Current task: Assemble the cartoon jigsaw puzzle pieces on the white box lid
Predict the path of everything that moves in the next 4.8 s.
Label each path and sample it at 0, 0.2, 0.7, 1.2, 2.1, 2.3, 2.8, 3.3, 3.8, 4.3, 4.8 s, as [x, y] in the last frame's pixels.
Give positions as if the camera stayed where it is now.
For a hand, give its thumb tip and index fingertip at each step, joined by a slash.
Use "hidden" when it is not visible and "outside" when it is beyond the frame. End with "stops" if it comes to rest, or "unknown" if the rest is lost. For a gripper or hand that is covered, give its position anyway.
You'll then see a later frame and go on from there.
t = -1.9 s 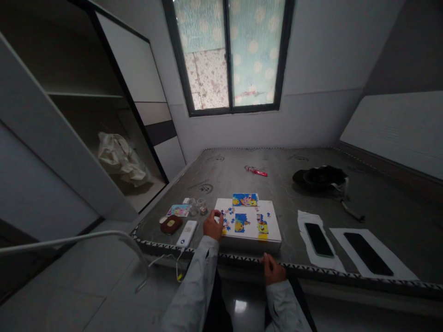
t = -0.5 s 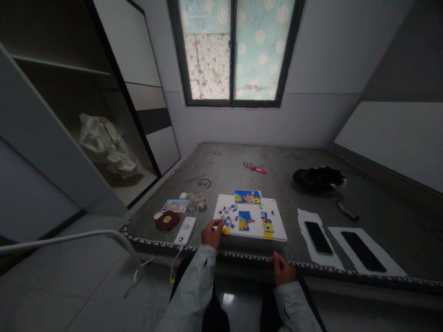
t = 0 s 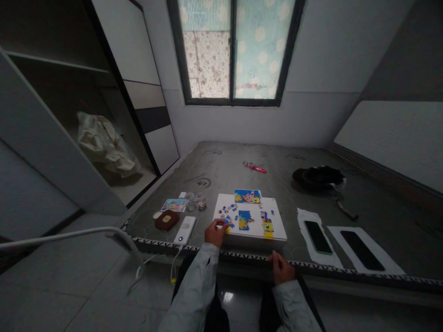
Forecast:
blue jigsaw piece: [225, 224] [225, 223] [225, 223] [224, 224] [215, 220] stops
left hand: [228, 224]/[224, 223] [228, 223]/[224, 223] [225, 223]/[223, 222] [224, 223]/[223, 222] [212, 221]/[213, 218] [213, 221]/[213, 218] [215, 221]/[215, 218] [214, 220]/[214, 219] stops

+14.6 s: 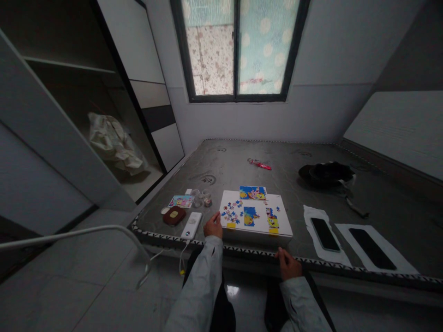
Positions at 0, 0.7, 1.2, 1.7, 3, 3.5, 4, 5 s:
blue jigsaw piece: [219, 214] [225, 211] [235, 204] [239, 200] [264, 213] stops
left hand: [219, 215]/[219, 213] [225, 212]/[220, 211] [236, 206]/[234, 204] [243, 203]/[240, 199] [264, 213]/[265, 213] [266, 216]/[266, 216] stops
right hand: [280, 248]/[276, 258] [280, 247]/[275, 257] [280, 245]/[275, 255] [283, 224]/[279, 230] [276, 216]/[272, 216] stops

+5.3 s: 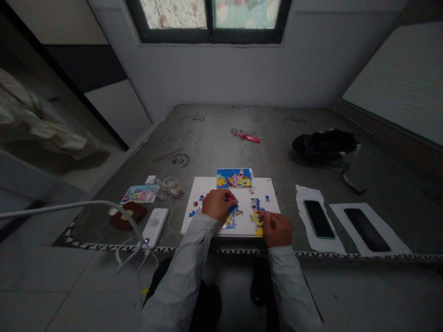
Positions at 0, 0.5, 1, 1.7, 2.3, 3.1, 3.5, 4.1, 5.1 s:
blue jigsaw piece: [235, 202] [232, 216] [232, 216] [232, 216] [235, 213] hidden hidden hidden hidden
pink jigsaw piece: [251, 191] [251, 191] [251, 191] [251, 191] [251, 191] [251, 191] [250, 194] [246, 202] [239, 246]
left hand: [237, 202]/[234, 201] [233, 220]/[229, 213] [232, 220]/[230, 212] [233, 220]/[230, 212] [234, 213]/[229, 206] [237, 200]/[229, 204] [237, 200]/[229, 203] [246, 208]/[249, 196] [240, 256]/[238, 245]
right hand: [266, 214]/[260, 215] [265, 214]/[260, 213] [261, 214]/[257, 212] [262, 214]/[258, 212] [265, 213]/[260, 213] [254, 193]/[256, 194] [254, 195]/[256, 196] [246, 204]/[252, 201] [243, 245]/[242, 236]

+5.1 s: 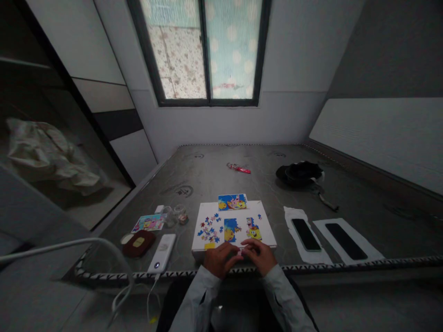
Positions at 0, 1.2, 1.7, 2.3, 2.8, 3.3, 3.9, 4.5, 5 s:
pink jigsaw piece: [240, 251] [245, 270] [245, 269] [245, 271] [245, 271] [244, 272] stops
left hand: [241, 258]/[239, 252] [243, 270]/[246, 265] [241, 270]/[246, 265] [244, 273]/[244, 269] [245, 274]/[244, 271] [246, 275]/[243, 273] stops
right hand: [243, 250]/[242, 245] [246, 272]/[246, 269] [245, 273]/[247, 270] [248, 272]/[245, 266] [247, 271]/[246, 267] [247, 272]/[245, 268] [246, 273]/[243, 269] [246, 274]/[244, 272] [246, 274]/[245, 273]

